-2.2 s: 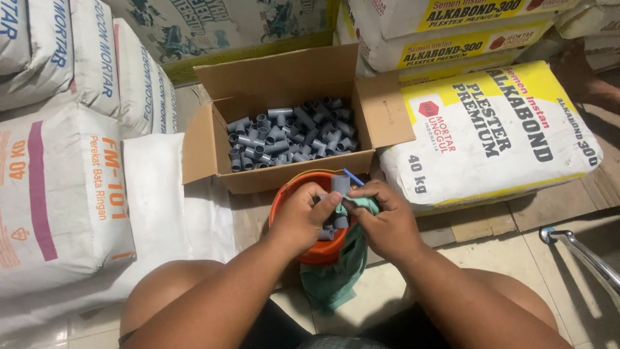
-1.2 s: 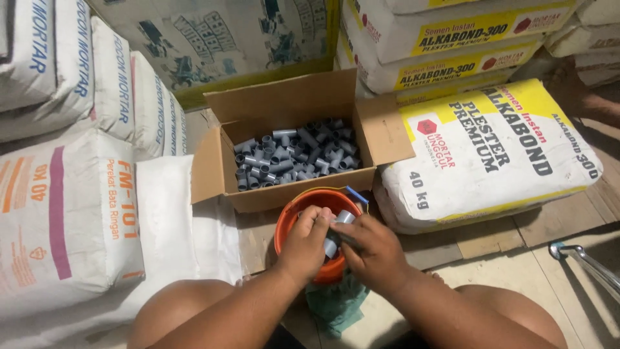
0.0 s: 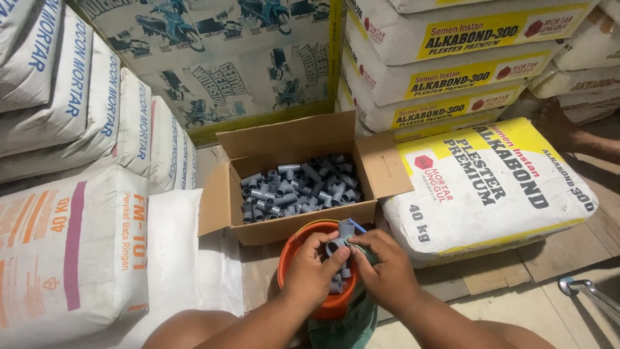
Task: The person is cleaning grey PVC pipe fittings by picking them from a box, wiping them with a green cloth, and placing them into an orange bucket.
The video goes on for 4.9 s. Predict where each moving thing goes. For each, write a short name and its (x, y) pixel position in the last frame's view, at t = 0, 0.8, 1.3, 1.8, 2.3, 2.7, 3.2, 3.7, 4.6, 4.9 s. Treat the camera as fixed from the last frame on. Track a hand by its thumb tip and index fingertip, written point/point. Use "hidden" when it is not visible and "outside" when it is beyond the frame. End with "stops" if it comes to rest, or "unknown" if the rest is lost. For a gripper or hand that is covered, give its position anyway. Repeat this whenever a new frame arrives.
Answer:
grey PVC tee fitting: (342, 238) (339, 248) (342, 246) (337, 248) (339, 252) (340, 249) (338, 250) (338, 248) (337, 253) (335, 253)
green cloth: (351, 312) (356, 310) (360, 301) (356, 312) stops
left hand: (344, 253)/(338, 237) (348, 252)/(336, 236) (350, 259)/(340, 237) (344, 256)/(337, 237) (340, 252)/(340, 240) (336, 248)/(343, 241) (338, 251)/(340, 242) (334, 247)/(338, 237) (330, 244)/(330, 245) (325, 240)/(327, 248)
right hand: (355, 252)/(350, 243) (353, 259)/(344, 249) (353, 264)/(344, 252) (354, 264)/(342, 246) (354, 261)/(351, 254) (353, 262)/(346, 251) (356, 269)/(346, 247) (349, 271)/(342, 254) (350, 263)/(345, 255) (349, 261)/(342, 257)

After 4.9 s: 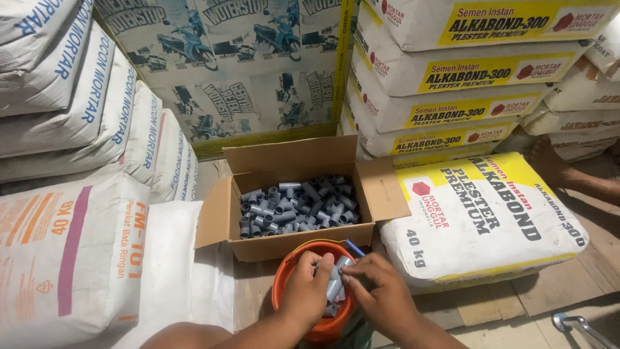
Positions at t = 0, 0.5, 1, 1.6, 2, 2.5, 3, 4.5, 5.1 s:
right hand: (349, 281)/(343, 277) (351, 280)/(345, 270) (339, 306)/(330, 288) (352, 277)/(349, 269) (352, 278)/(349, 270) (341, 299)/(336, 289) (345, 287)/(342, 280) (351, 281)/(348, 273) (342, 300)/(338, 292)

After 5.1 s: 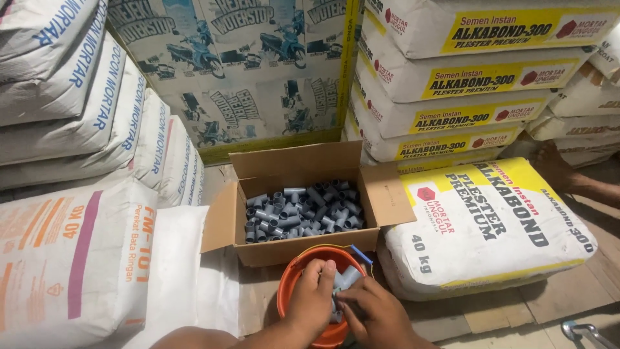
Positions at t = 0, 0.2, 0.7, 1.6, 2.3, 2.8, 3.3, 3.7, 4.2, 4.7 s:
green cloth: (348, 337) (363, 335) (352, 336) (337, 296) (360, 335) (354, 338) (353, 337) (355, 336) (358, 327) (353, 322)
left hand: (327, 267)/(335, 274) (322, 264)/(332, 270) (323, 266)/(337, 272) (333, 274)/(341, 281) (331, 272)/(338, 277) (330, 273)/(339, 281) (324, 273)/(338, 277) (326, 267)/(343, 268) (338, 268)/(355, 277) (337, 270)/(355, 277)
right hand: (345, 305)/(341, 296) (360, 282)/(357, 273) (346, 305)/(343, 296) (346, 316)/(339, 304) (353, 297)/(351, 287) (348, 307)/(342, 296) (346, 303)/(341, 294) (347, 303)/(342, 293) (356, 290)/(351, 283) (340, 312)/(334, 298)

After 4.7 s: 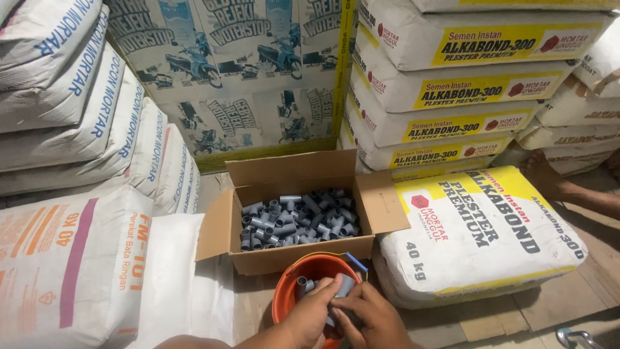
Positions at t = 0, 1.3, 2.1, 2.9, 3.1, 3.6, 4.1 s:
grey PVC tee fitting: (340, 292) (334, 288) (334, 289) (342, 281) stops
green cloth: (351, 328) (334, 309) (342, 297) (362, 340) (356, 342) (362, 337) (357, 344)
left hand: (334, 276)/(352, 283) (322, 271)/(340, 278) (325, 276)/(337, 285) (339, 291)/(335, 273) (339, 291)/(335, 271) (339, 290)/(336, 275) (337, 286)/(336, 274)
right hand: (337, 318)/(332, 304) (341, 324)/(336, 315) (343, 309)/(339, 299) (357, 294)/(352, 287) (348, 304)/(344, 295) (359, 287)/(354, 277) (353, 304)/(347, 291)

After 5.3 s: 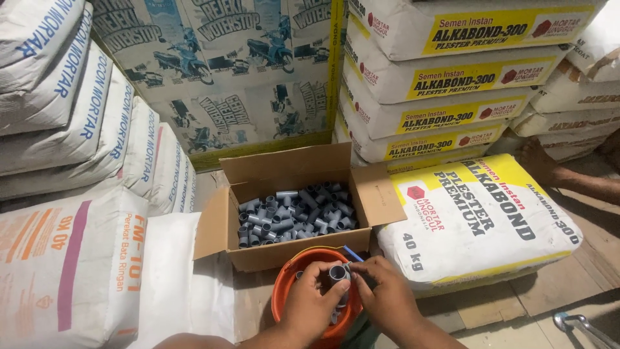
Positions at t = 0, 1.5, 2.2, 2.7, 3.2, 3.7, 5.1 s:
left hand: (341, 286)/(337, 269) (326, 273)/(327, 256) (340, 281)/(322, 268) (344, 291)/(324, 273) (350, 298)/(330, 278) (354, 302)/(333, 278) (337, 281)/(323, 275)
right hand: (357, 280)/(353, 272) (348, 296)/(344, 288) (355, 282)/(350, 277) (359, 278)/(355, 272) (362, 276)/(358, 271) (361, 281)/(353, 274) (344, 303)/(344, 268)

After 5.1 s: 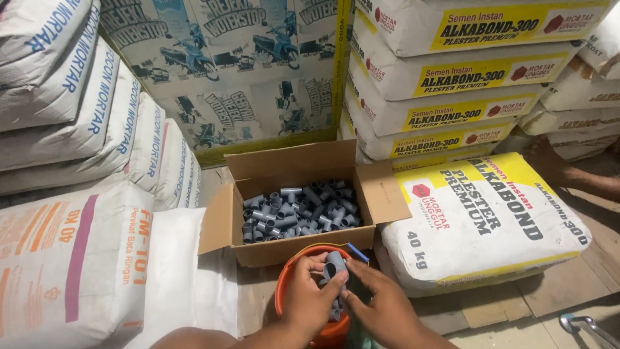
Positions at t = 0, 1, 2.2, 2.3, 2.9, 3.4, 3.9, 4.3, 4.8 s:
grey PVC tee fitting: (335, 268) (335, 274) (338, 287) (339, 290) (335, 293) (332, 284) stops
green cloth: (358, 334) (358, 332) (359, 328) (359, 329) (353, 335) (358, 330) (349, 329) (346, 342) (356, 340)
left hand: (340, 278)/(326, 272) (340, 272)/(328, 276) (347, 278)/(340, 262) (346, 273)/(342, 265) (330, 265)/(339, 277) (334, 265)/(340, 258) (325, 267)/(338, 262) stops
right hand: (347, 300)/(347, 265) (346, 299)/(347, 268) (358, 287)/(344, 275) (353, 288)/(344, 278) (345, 306)/(334, 298) (347, 292)/(345, 280) (336, 298)/(335, 292) (336, 299)/(331, 290) (343, 286)/(338, 278)

